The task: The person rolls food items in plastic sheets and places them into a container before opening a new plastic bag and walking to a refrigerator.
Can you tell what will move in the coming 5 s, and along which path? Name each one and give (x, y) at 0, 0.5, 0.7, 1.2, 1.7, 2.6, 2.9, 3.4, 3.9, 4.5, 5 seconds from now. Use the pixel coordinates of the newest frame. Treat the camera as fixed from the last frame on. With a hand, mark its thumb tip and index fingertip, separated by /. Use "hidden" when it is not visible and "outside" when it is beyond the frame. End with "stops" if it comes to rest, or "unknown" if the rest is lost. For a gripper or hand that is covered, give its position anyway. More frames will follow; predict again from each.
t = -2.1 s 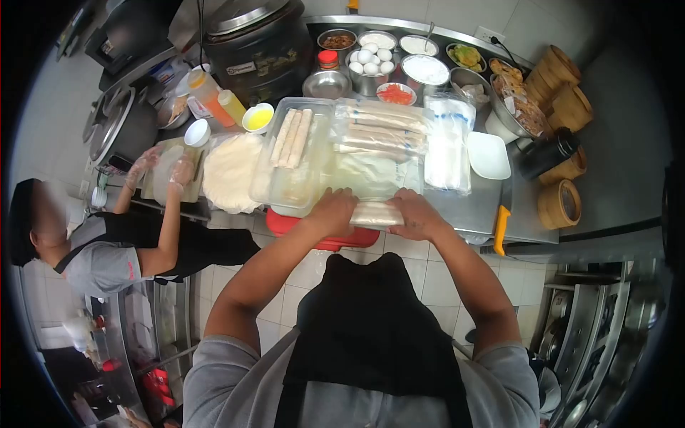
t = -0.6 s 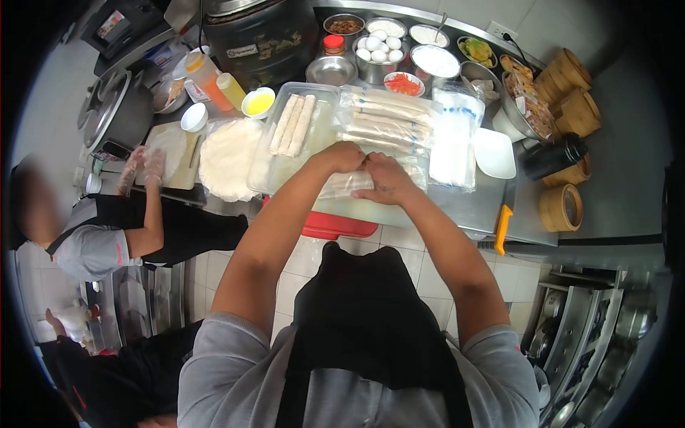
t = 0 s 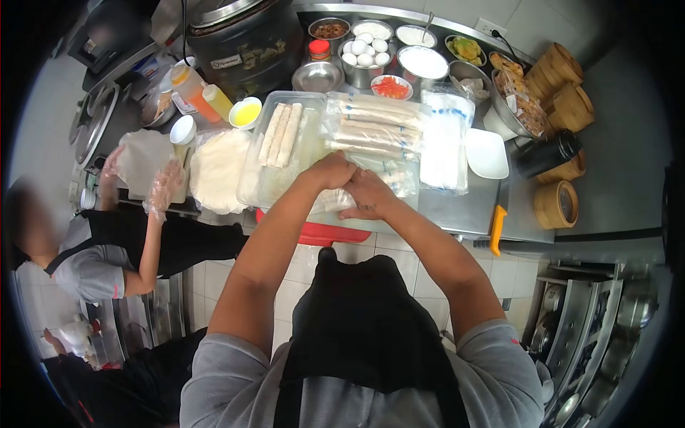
plastic-wrapped bundle of spring rolls: (349, 200) (357, 195) (365, 185) (366, 190) (371, 194) (374, 198) (360, 201) (358, 203) (359, 204) (372, 203) (374, 202)
left hand: (352, 159)/(342, 161) (358, 166)/(347, 166) (367, 188)/(358, 159) (375, 204)/(370, 170) (381, 207)/(378, 174) (379, 217)/(375, 176) (372, 169)/(365, 164) (370, 165)/(367, 170) (370, 164)/(365, 170) (354, 215)/(360, 188) (353, 216)/(356, 188)
right hand: (343, 214)/(338, 181) (356, 214)/(354, 177) (369, 206)/(372, 168) (401, 160)/(411, 160) (410, 164)/(414, 167) (417, 175)/(421, 175) (363, 202)/(369, 179) (357, 219)/(358, 186) (359, 220)/(358, 188) (393, 217)/(386, 187) (394, 215)/(389, 188)

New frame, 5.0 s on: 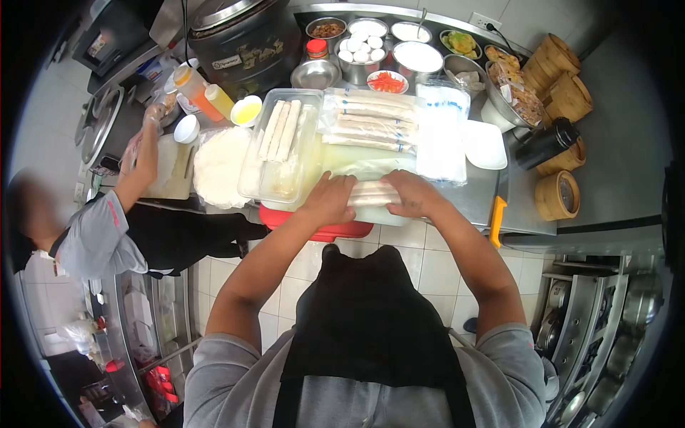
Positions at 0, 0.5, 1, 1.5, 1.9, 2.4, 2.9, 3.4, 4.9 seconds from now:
plastic-wrapped bundle of spring rolls: (370, 193) (368, 196) (371, 194) (371, 182) (369, 174) (366, 172) (367, 184) (368, 205) (356, 226)
left hand: (350, 207)/(353, 179) (351, 208)/(353, 189) (349, 205)/(351, 187) (353, 184)/(349, 178) (351, 169)/(353, 162) (360, 175)/(361, 154) (359, 198)/(363, 166) (353, 215)/(365, 182) (356, 215)/(351, 204)
right hand: (391, 205)/(385, 178) (393, 208)/(385, 181) (393, 202)/(387, 181) (388, 182)/(389, 174) (387, 171)/(386, 159) (375, 174)/(374, 155) (378, 194)/(371, 168) (379, 228)/(374, 189) (390, 241)/(393, 192)

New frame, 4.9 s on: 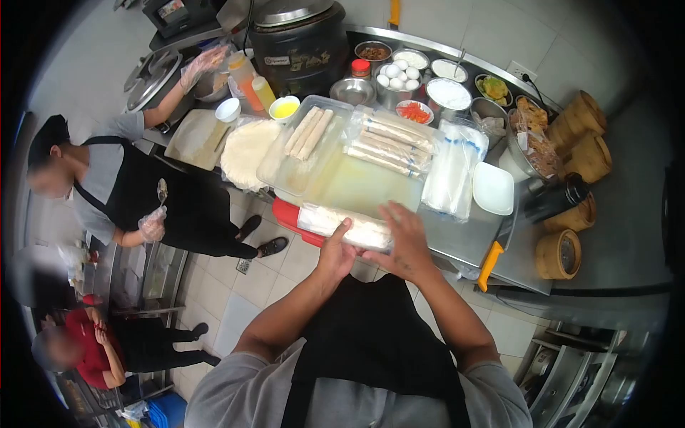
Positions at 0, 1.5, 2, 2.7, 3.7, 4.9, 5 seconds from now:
plastic-wrapped bundle of spring rolls: (345, 227) (386, 151) (389, 151) (390, 146) stops
left hand: (349, 218)/(350, 209) (367, 131)/(357, 135) (368, 134)/(355, 137) (370, 139)/(352, 132) (354, 166)/(358, 155) (299, 247)/(298, 239) (297, 247)/(297, 239)
right hand: (373, 249)/(385, 204) (414, 145)/(424, 152) (415, 152)/(433, 161) (415, 147)/(427, 151) (453, 190)/(454, 191) (465, 133)/(466, 121) (461, 133)/(463, 123)

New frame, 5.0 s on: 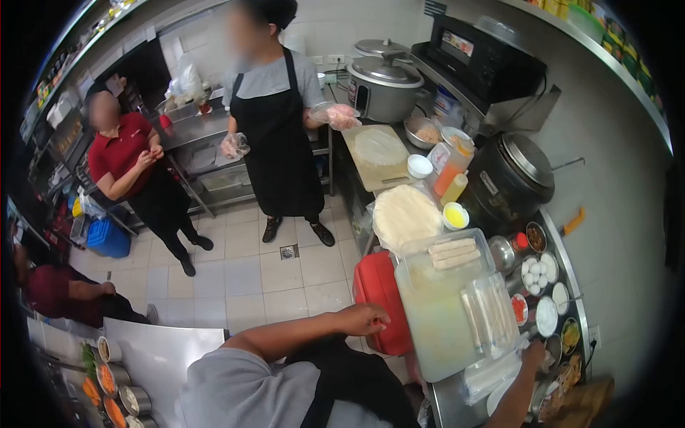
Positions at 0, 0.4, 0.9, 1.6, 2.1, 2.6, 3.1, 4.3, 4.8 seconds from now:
clear plastic sheet: hidden hidden hidden (509, 363) (516, 365) (507, 364) (517, 365) (441, 366) (430, 374)
left hand: (382, 326)/(386, 319) (381, 324)/(384, 317) (384, 325)/(387, 318) (380, 324)/(385, 318) (384, 326)/(389, 320) (387, 331)/(393, 325) (378, 329)/(384, 323) (433, 340)/(432, 327) (437, 338)/(438, 335)
right hand: (525, 348)/(533, 343) (527, 348)/(529, 346) (529, 350)/(532, 348) (531, 348)/(535, 350) (550, 350)/(549, 355) (541, 341)/(547, 339) (559, 354)/(560, 354) (404, 366)/(404, 361) (428, 379)/(445, 373)

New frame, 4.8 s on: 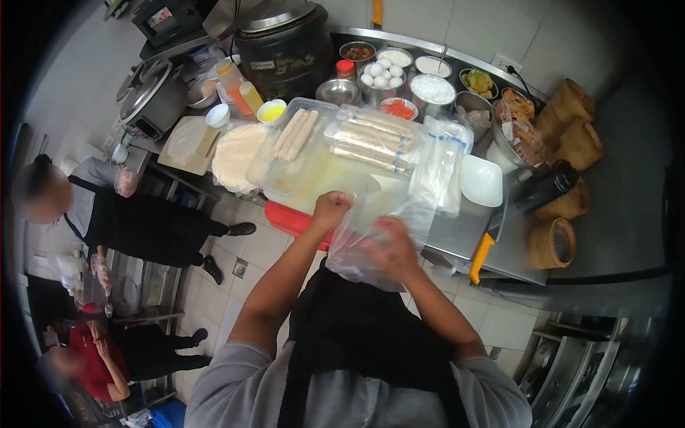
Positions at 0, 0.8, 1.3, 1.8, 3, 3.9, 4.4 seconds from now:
clear plastic sheet: (375, 233) (360, 213) (360, 197) (366, 184) (363, 168) stops
left hand: (350, 201)/(348, 199) (321, 187)/(322, 182) (314, 174)/(316, 169) (332, 122)/(331, 116) (325, 117)/(318, 110) (338, 197)/(336, 179) (305, 144)/(301, 136)
right hand: (367, 241)/(375, 221) (402, 202)/(413, 201) (407, 202)/(409, 202) (418, 161)/(422, 162) (406, 149)/(418, 140) (355, 213)/(363, 193) (347, 214)/(352, 197)

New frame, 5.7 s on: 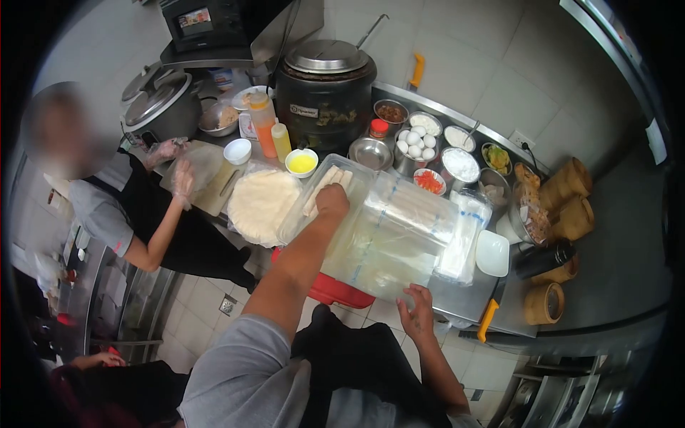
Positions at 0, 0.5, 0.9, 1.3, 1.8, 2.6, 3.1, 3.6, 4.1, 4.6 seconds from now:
long pale spring roll: (336, 193) (333, 193) (340, 204) (370, 336) (381, 328) (394, 274) (392, 276) (395, 280) stops
left hand: (341, 193)/(335, 189) (338, 177)/(339, 179) (351, 205)/(350, 200) (377, 327)/(376, 326) (353, 326)/(359, 315) (361, 262)/(371, 257) (355, 264)/(363, 259) (355, 264)/(362, 258) (357, 270)/(365, 262) (355, 270)/(364, 262)
right hand: (400, 299)/(407, 288) (406, 297)/(412, 288) (399, 297)/(409, 281) (389, 328)/(384, 300) (393, 329)/(392, 313) (405, 283)/(410, 272) (407, 286)/(411, 273) (415, 289)/(418, 279) (417, 293)/(419, 283) (415, 297)/(419, 285)

